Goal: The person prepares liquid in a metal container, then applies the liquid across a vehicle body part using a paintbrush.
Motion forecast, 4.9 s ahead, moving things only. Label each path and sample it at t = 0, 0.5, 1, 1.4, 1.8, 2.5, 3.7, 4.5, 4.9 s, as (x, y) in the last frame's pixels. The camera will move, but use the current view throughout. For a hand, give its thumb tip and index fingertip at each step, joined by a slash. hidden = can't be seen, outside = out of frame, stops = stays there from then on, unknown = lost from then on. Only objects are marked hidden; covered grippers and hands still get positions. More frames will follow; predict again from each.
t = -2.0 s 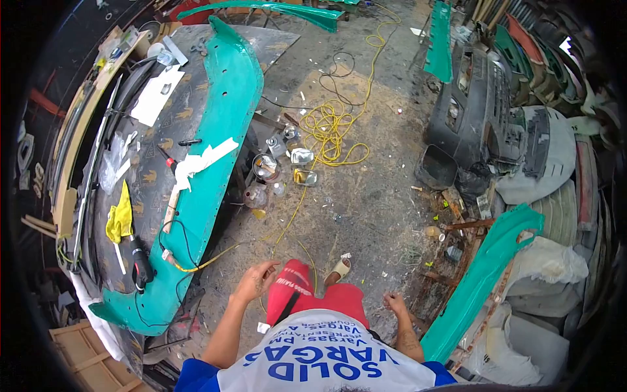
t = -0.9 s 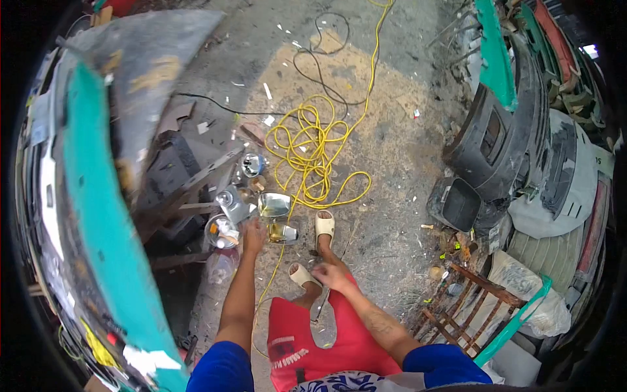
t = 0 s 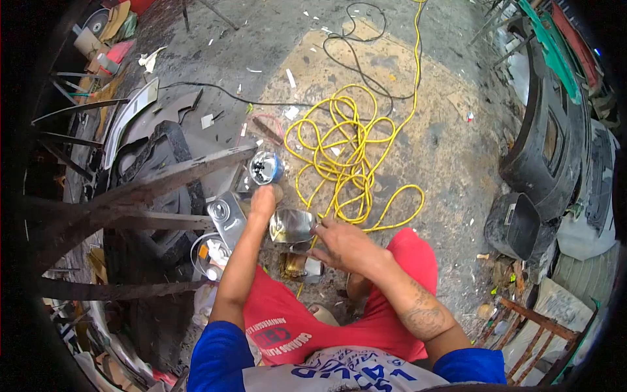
cut-open metal can: (302, 266) (302, 266) (302, 266) (302, 266) (309, 261) (311, 265) (320, 219) (324, 215) (311, 222)
small paintbrush with orange bristles: (264, 186) (259, 179) (251, 181) (246, 192) (201, 223) (187, 276) (214, 212) (208, 199) (197, 200)
left hand: (270, 192)/(271, 194) (272, 186)/(274, 187) (262, 190)/(263, 190) (251, 200)/(250, 199) (190, 239)/(191, 235) (198, 286)/(199, 284) (210, 231)/(209, 225) (207, 207)/(205, 206) (204, 206)/(199, 203)
right hand: (314, 253)/(318, 234) (321, 266)/(329, 247) (322, 265)/(333, 248) (318, 263)/(331, 254) (320, 266)/(328, 262) (318, 263)/(325, 256) (345, 204)/(357, 189) (335, 201)/(352, 182) (319, 210)/(334, 194)

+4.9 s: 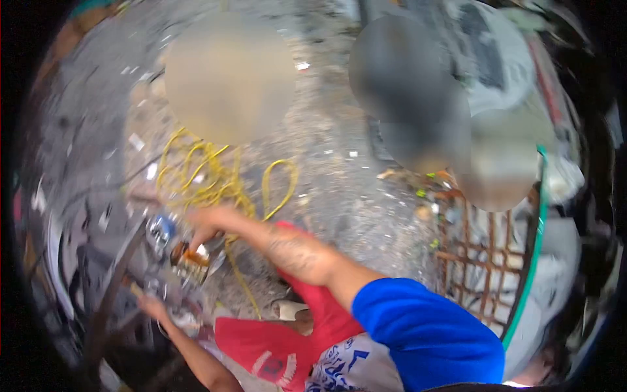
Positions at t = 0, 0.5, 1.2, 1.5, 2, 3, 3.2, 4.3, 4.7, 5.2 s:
cut-open metal can: (195, 261) (380, 229) (480, 164) (457, 193) (434, 207) (447, 201) (458, 196) (530, 252) (505, 274) (503, 256)
small paintbrush with orange bristles: (136, 291) (214, 330) (417, 125) (436, 127) (439, 130) (423, 134) (450, 120) (575, 100) (550, 106) (518, 115)
left hand: (144, 292)/(140, 292) (220, 336)/(205, 326) (418, 129)/(412, 131) (434, 126)/(429, 125) (436, 131)/(431, 131) (422, 134)/(417, 132) (449, 126)/(444, 125) (576, 103)/(570, 103) (548, 107)/(544, 107) (516, 112)/(511, 110)
right hand: (189, 252)/(197, 230) (368, 249)/(376, 227) (474, 191)/(470, 192) (459, 213)/(458, 218) (444, 222)/(441, 232) (453, 217)/(451, 226) (463, 215)/(460, 224) (536, 278)/(518, 288) (528, 285)/(510, 294) (534, 263)/(505, 279)

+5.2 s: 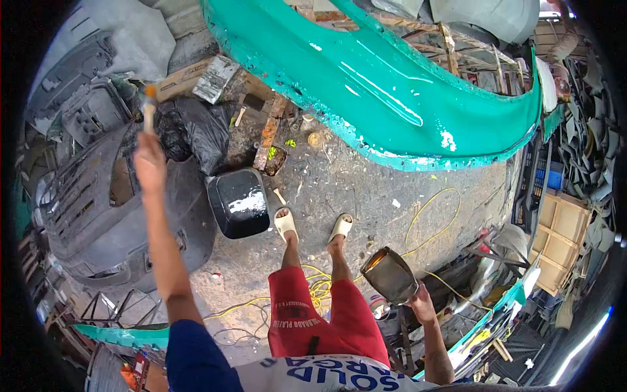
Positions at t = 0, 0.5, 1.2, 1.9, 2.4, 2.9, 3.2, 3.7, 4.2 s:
cut-open metal can: (390, 275) (388, 277) (444, 281) (503, 250) (518, 220) (518, 162) (526, 147) (508, 131) (514, 148)
small paintbrush with orange bristles: (149, 111) (146, 147) (37, 252) (517, 215) (556, 217) (548, 153) (520, 131) (457, 109) (439, 118)
left hand: (151, 135)/(152, 141) (153, 183)/(153, 179) (81, 308)/(77, 289) (512, 251)/(501, 228) (561, 212)/(559, 210) (549, 163)/(548, 156) (522, 137)/(518, 130) (455, 103)/(444, 104) (440, 119)/(437, 115)
right hand: (410, 296)/(409, 277) (407, 299)/(408, 280) (458, 301)/(451, 288) (512, 266)/(505, 251) (529, 240)/(522, 226) (534, 185)/(523, 169) (542, 166)/(529, 147) (527, 150)/(519, 137) (532, 168)/(524, 161)

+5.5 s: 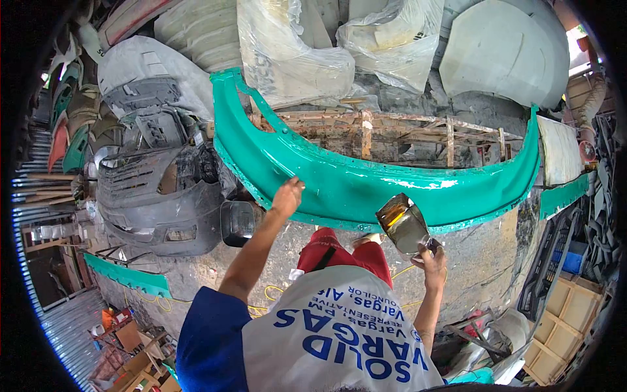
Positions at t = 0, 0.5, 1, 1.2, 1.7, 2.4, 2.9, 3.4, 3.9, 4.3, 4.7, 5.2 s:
cut-open metal can: (404, 223) (419, 224) (454, 232) (458, 234) (464, 238) (455, 242) (451, 264) (444, 275) (445, 275) (446, 275) (455, 271) (476, 258)
small paintbrush with orange bristles: (300, 183) (318, 202) (308, 198) (288, 182) (341, 215) (355, 221) (293, 184) (304, 186) (257, 147) (306, 182) (316, 196) (339, 217)
left hand: (300, 188)/(302, 187) (318, 204)/(319, 202) (304, 200)/(305, 197) (285, 182)/(286, 181) (341, 217)/(342, 213) (355, 223)/(357, 217) (288, 186)/(289, 182) (302, 187)/(305, 185) (256, 143)/(257, 145) (310, 185)/(309, 184) (319, 196)/(319, 195) (337, 220)/(336, 216)
right hand: (422, 246)/(427, 240) (437, 243)/(440, 235) (473, 251)/(476, 239) (477, 253)/(479, 242) (482, 257)/(482, 247) (472, 263)/(471, 255) (463, 289)/(459, 283) (456, 302)/(451, 299) (457, 305)/(452, 299) (458, 304)/(453, 300) (468, 296)/(463, 294) (490, 277)/(485, 271)

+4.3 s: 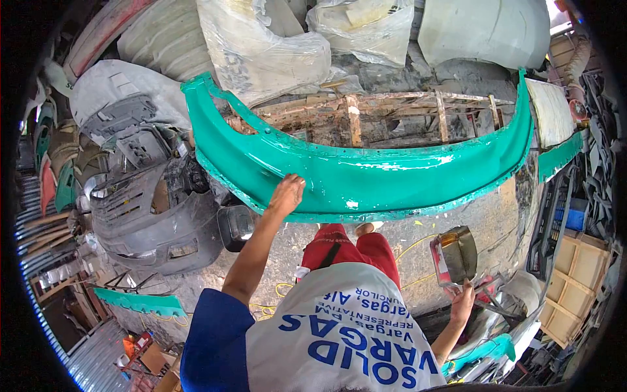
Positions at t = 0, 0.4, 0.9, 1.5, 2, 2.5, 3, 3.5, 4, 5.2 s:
cut-open metal can: (455, 255) (463, 250) (483, 233) (461, 224) (427, 239) (435, 279) (461, 279) (472, 263) (479, 243) (490, 210)
small paintbrush with orange bristles: (298, 181) (311, 195) (339, 214) (286, 203) (236, 161) (400, 186) (453, 184) (447, 187) (479, 173) (486, 183)
left hand: (303, 184)/(302, 183) (314, 195)/(314, 193) (337, 217)/(335, 213) (271, 220)/(274, 210) (212, 173)/(219, 164) (386, 178)/(389, 176) (451, 188)/(452, 183) (439, 187)/(448, 187) (475, 172)/(478, 174) (482, 183)/(484, 181)
right hand: (470, 284)/(464, 279) (480, 274)/(474, 272) (499, 252)/(493, 245) (482, 243)/(477, 231) (447, 261)/(441, 252) (439, 304)/(436, 297) (467, 301)/(467, 295) (479, 286)/(476, 282) (489, 264)/(485, 263) (496, 226)/(492, 230)

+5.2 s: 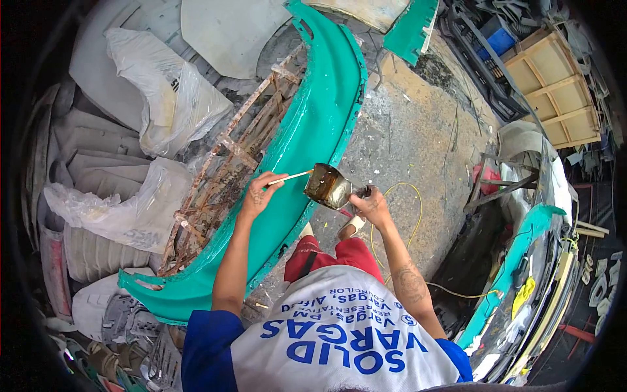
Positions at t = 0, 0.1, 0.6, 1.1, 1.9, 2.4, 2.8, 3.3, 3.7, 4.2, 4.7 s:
cut-open metal can: (329, 187) (334, 185) (376, 210) (388, 222) (389, 227) (388, 227) (388, 224) (380, 218) (377, 219) (387, 211) (413, 165)
small paintbrush with orange bristles: (291, 176) (288, 180) (289, 188) (296, 185) (284, 194) (301, 159) (290, 185) (280, 177) (279, 209) (263, 212) (306, 160)
left hand: (284, 184)/(287, 178) (280, 189)/(283, 181) (287, 185)/(290, 186) (285, 192)/(293, 189) (275, 201)/(285, 196) (299, 154)/(302, 156) (279, 192)/(291, 185) (278, 185)/(286, 173) (270, 219)/(278, 212) (257, 213)/(257, 208) (298, 163)/(298, 162)
right hand: (350, 196)/(360, 194) (354, 195)/(363, 196) (396, 230)/(403, 223) (407, 247)/(412, 239) (408, 252)/(412, 245) (409, 250)/(414, 243) (409, 246)/(410, 241) (403, 239)/(405, 233) (399, 239)/(402, 231) (410, 227)/(410, 223) (438, 173)/(436, 172)

